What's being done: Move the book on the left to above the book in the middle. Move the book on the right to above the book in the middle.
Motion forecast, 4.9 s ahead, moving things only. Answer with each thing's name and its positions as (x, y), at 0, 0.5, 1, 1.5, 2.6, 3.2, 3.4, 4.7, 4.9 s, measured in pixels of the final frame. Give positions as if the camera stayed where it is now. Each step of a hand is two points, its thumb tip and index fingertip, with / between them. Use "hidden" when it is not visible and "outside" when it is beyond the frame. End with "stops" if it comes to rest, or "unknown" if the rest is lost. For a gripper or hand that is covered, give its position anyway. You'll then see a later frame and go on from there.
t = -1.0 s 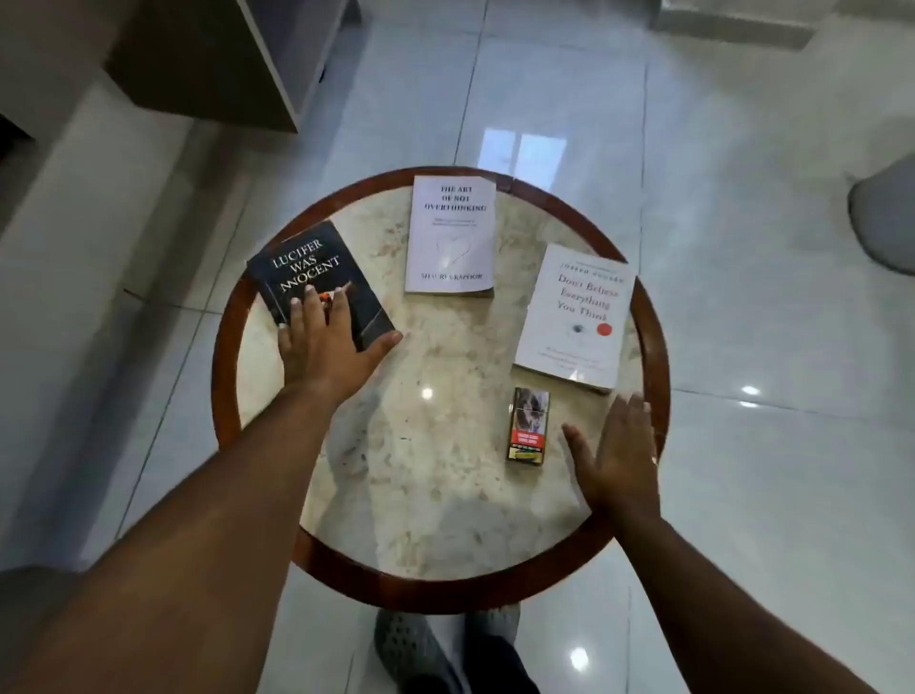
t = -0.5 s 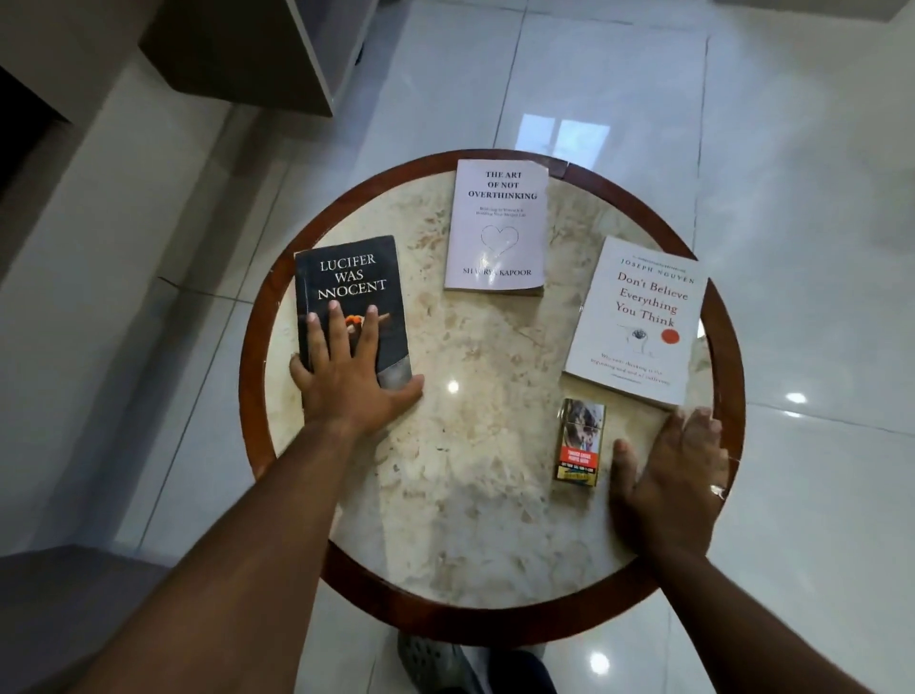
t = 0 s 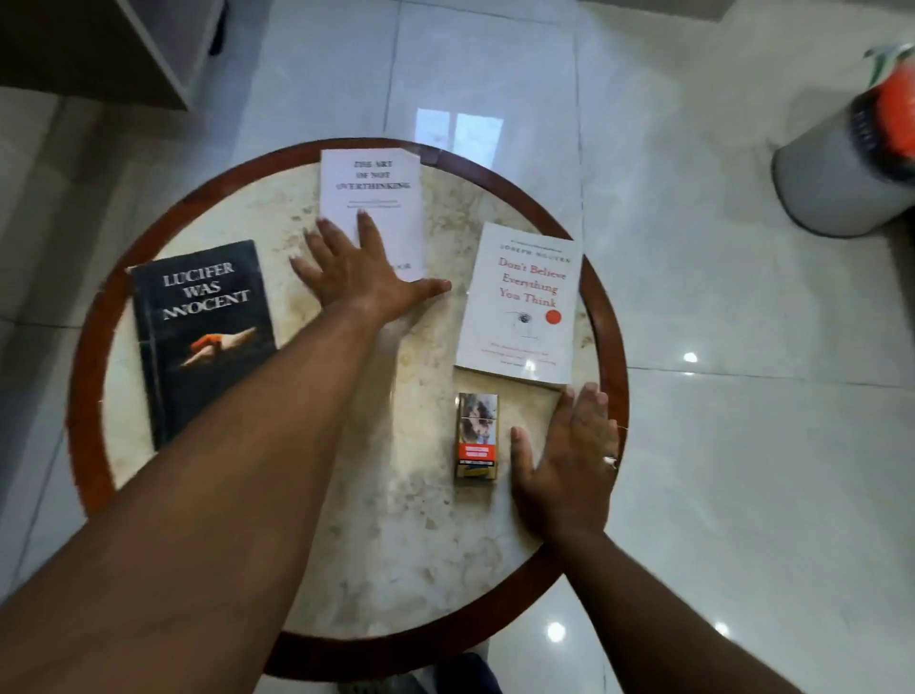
lavender book "The Art of Not Overthinking": (372, 217) (372, 220) (207, 314) (188, 345) (212, 352) (212, 352) (212, 352) hidden hidden
white book "Don't Believe Everything You Think": (520, 303) (520, 303) (520, 303) (520, 303) (520, 303) (508, 291) (449, 267) (213, 347) (237, 337)
left hand: (448, 281)/(357, 211) (433, 295)/(340, 229) (296, 335)/(128, 298) (275, 373)/(135, 379) (566, 318)/(483, 239) (560, 335)/(488, 238) (509, 296)/(394, 197) (255, 335)/(149, 360) (265, 323)/(178, 349)
right hand: (521, 431)/(573, 388) (519, 433)/(574, 391) (518, 433)/(574, 395) (520, 433)/(575, 393) (520, 431)/(574, 396) (516, 428)/(569, 394) (517, 432)/(572, 393) (518, 433)/(575, 394) (518, 389)/(554, 371)

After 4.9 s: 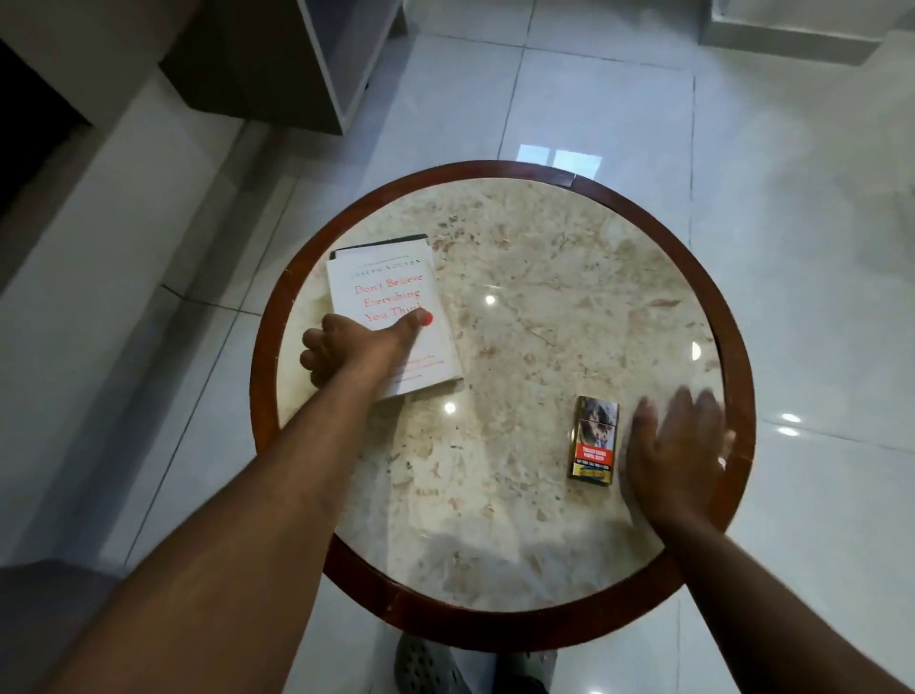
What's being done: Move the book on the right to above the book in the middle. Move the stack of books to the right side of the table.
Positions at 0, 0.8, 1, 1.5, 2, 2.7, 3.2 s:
black book "Lucifer Was Innocent": (392, 315) (486, 171) (510, 209) (520, 251) (526, 278) (603, 296) (610, 295)
lavender book "The Art of Not Overthinking": hidden (490, 185) (510, 227) hidden hidden hidden hidden
white book "Don't Believe Everything You Think": (393, 319) (488, 256) (501, 295) (522, 264) (525, 292) (604, 305) (612, 301)
left hand: (422, 309)/(345, 323) (450, 207)/(429, 212) (469, 260)/(447, 252) (485, 223)/(467, 250) (494, 277)/(476, 287) (583, 305)/(558, 308) (638, 501)/(599, 388)
right hand: (646, 400)/(679, 391) (555, 212)/(529, 221) (556, 263)/(547, 264) (579, 228)/(560, 256) (571, 255)/(566, 288) (652, 280)/(630, 303) (678, 405)/(685, 395)

